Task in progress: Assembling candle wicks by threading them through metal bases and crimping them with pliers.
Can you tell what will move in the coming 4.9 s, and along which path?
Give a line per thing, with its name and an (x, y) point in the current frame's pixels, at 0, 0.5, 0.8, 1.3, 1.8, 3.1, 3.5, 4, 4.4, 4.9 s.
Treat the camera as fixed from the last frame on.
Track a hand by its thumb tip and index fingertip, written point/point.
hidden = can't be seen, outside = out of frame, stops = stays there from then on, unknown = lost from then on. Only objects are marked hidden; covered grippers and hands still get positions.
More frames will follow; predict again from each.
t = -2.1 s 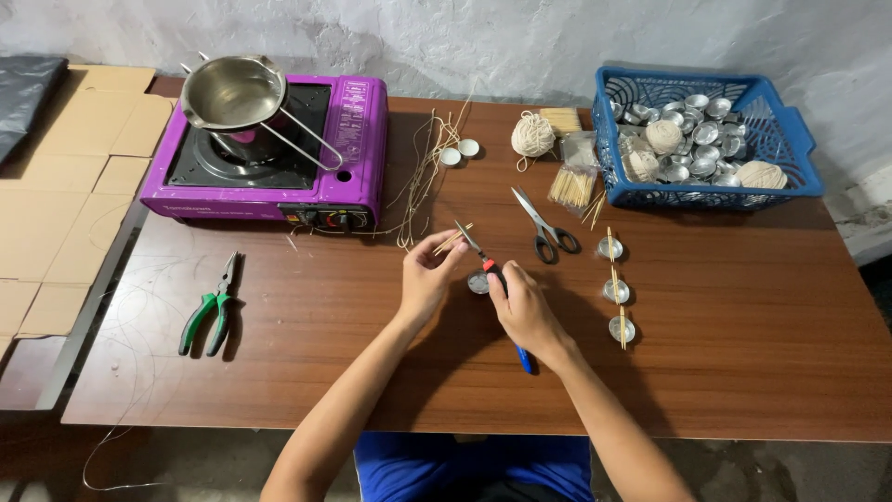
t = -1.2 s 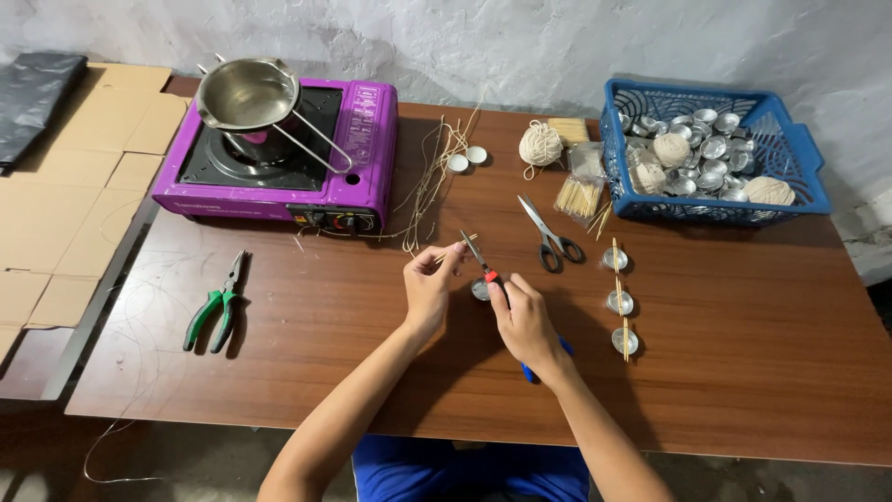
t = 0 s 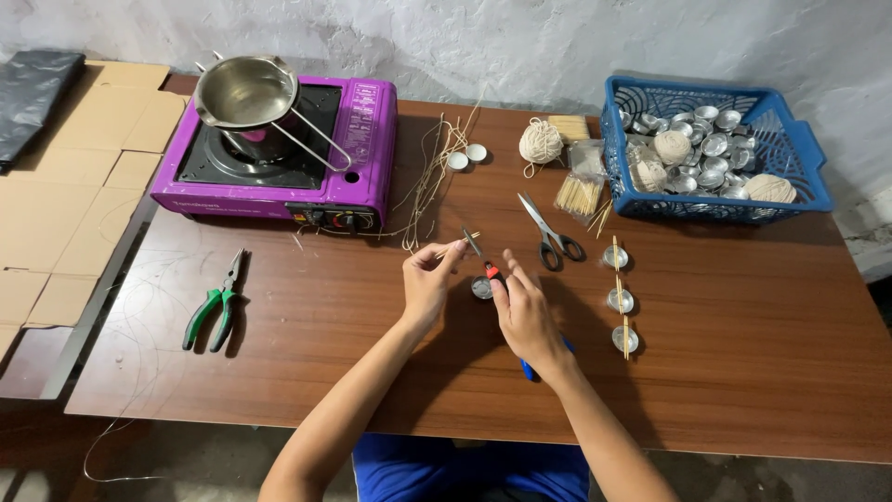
red and black needle-nose pliers: (492, 272) (493, 274) (493, 274) (493, 273) (494, 270) (491, 270) (492, 270) (491, 270) (504, 261) (516, 244)
left hand: (467, 243)/(466, 247) (467, 242)/(467, 245) (470, 244)/(463, 231) (465, 243)/(463, 239) (465, 242)/(465, 238) (463, 242)/(464, 239) (462, 242)/(463, 238) (463, 243)/(465, 239) (448, 238)/(451, 237) (444, 235)/(452, 240)
right hand: (489, 278)/(504, 296) (490, 285)/(506, 301) (491, 285)/(505, 301) (494, 281)/(504, 305) (491, 281)/(506, 303) (491, 280)/(502, 301) (492, 281)/(503, 297) (490, 282)/(501, 298) (504, 273)/(506, 275) (513, 256)/(533, 264)

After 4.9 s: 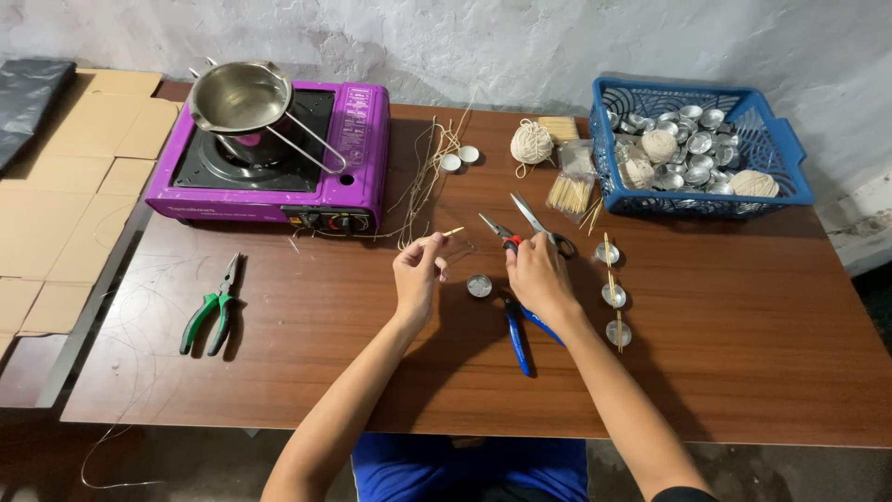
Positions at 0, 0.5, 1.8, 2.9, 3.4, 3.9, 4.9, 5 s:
pair of wooden toothpicks: (443, 236) (446, 236) (448, 291) (477, 254) (440, 292) stops
short waxed wick: hidden hidden hidden (456, 242) (425, 220) (446, 232) (465, 254) (464, 253)
left hand: (439, 233)/(447, 239) (438, 236)/(446, 243) (400, 235)/(400, 220) (453, 245)/(453, 240) (422, 225)/(425, 219) (443, 238)/(437, 228) (460, 264)/(461, 242) (460, 262)/(457, 237)
right hand: (507, 253)/(527, 261) (494, 259)/(515, 256) (461, 296)/(460, 284) (484, 264)/(482, 249) (448, 300)/(449, 291) (551, 254)/(564, 235) (474, 252)/(471, 251) (473, 251)/(470, 246)

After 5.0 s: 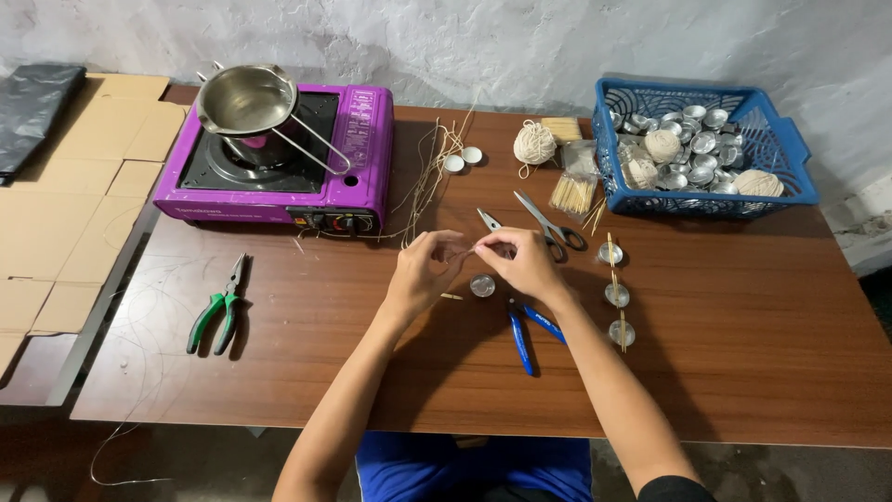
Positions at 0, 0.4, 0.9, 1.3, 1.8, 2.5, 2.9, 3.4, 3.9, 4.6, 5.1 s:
pair of wooden toothpicks: (450, 296) (450, 296) (450, 296) (440, 293) (454, 275) (475, 249) (466, 247) (469, 247) (469, 263) (473, 271) (472, 263)
short waxed wick: (468, 251) (465, 248) (455, 252) (426, 219) (431, 215) (468, 243) (471, 248) (472, 254) (467, 261) (471, 269) hidden
left hand: (464, 260)/(462, 235) (457, 249)/(454, 243) (448, 252)/(448, 247) (427, 227)/(430, 219) (431, 227)/(425, 215) (465, 254)/(459, 232) (472, 265)/(460, 235) (468, 255)/(466, 236) (471, 263)/(466, 245) (473, 269)/(465, 258) (477, 267)/(467, 244)
right hand: (478, 249)/(474, 245) (474, 255)/(471, 248) (462, 262)/(458, 256) (450, 303)/(455, 286) (462, 281)/(465, 280) (479, 258)/(481, 257) (475, 256)/(469, 255) (479, 257)/(473, 245) (475, 270)/(470, 260) (474, 274)/(470, 266) (471, 267)/(472, 258)

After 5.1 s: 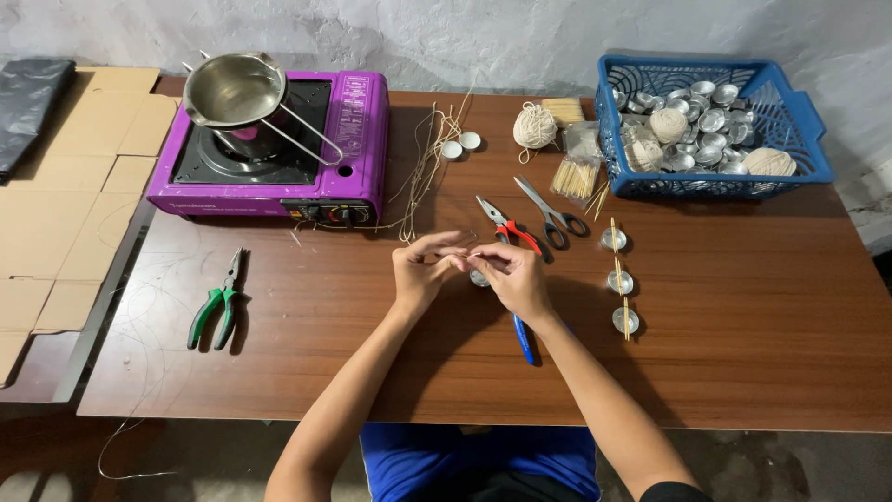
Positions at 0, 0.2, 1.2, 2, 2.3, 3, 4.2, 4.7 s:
left hand: (474, 259)/(463, 236) (474, 258)/(468, 243) (474, 254)/(468, 251) (476, 261)/(470, 259) (474, 255)/(467, 249) (476, 254)/(468, 241) (475, 257)/(470, 253) (475, 259)/(470, 253)

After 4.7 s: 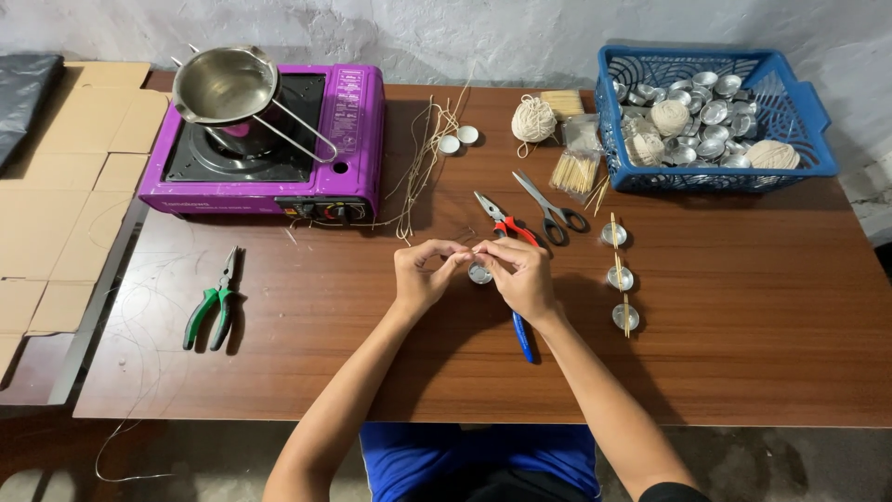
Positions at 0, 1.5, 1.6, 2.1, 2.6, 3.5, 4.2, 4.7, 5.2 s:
pair of wooden toothpicks: (472, 251) (473, 247) (474, 247) (473, 247) (483, 249) (485, 263) (483, 252) (481, 249) (491, 256)
right hand: (475, 252)/(472, 251) (477, 249)/(473, 244) (477, 249)/(473, 244) (477, 247)/(474, 246) (481, 255)/(480, 232) (491, 277)/(489, 277) (486, 259)/(485, 244) (484, 249)/(481, 248) (493, 246)/(479, 238)

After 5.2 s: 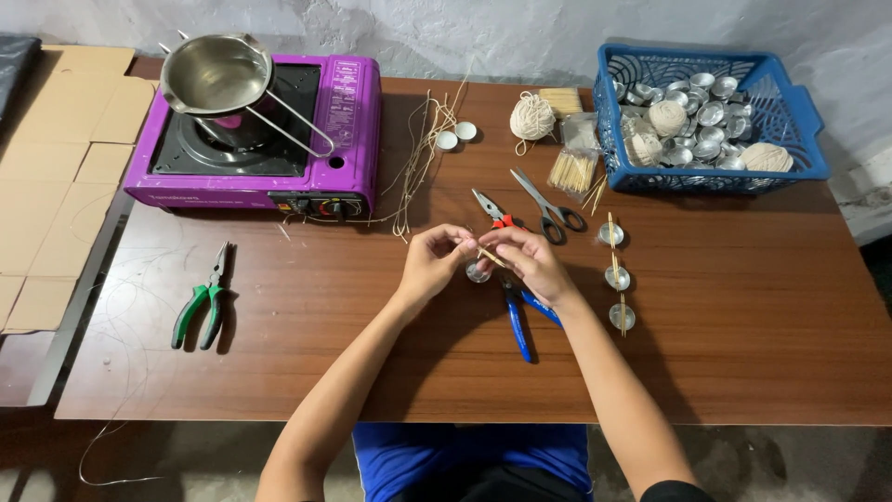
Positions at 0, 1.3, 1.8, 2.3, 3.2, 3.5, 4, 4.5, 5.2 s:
pair of wooden toothpicks: (492, 257) (491, 275) (481, 244) (483, 246) (477, 258) (477, 254) (476, 256) (475, 255) (484, 260)
left hand: (479, 242)/(474, 235) (482, 254)/(478, 250) (476, 239)/(472, 234) (478, 246)/(476, 238) (475, 261)/(469, 254) (467, 258)/(473, 259) (459, 262)/(466, 262) (464, 262)/(469, 263) (468, 258)/(473, 256)
right hand: (494, 246)/(480, 237) (482, 267)/(474, 269) (485, 247)/(483, 241) (490, 247)/(487, 244) (486, 258)/(482, 255) (486, 259)/(481, 256) (485, 261)/(479, 259) (485, 258)/(480, 256) (496, 269)/(494, 262)

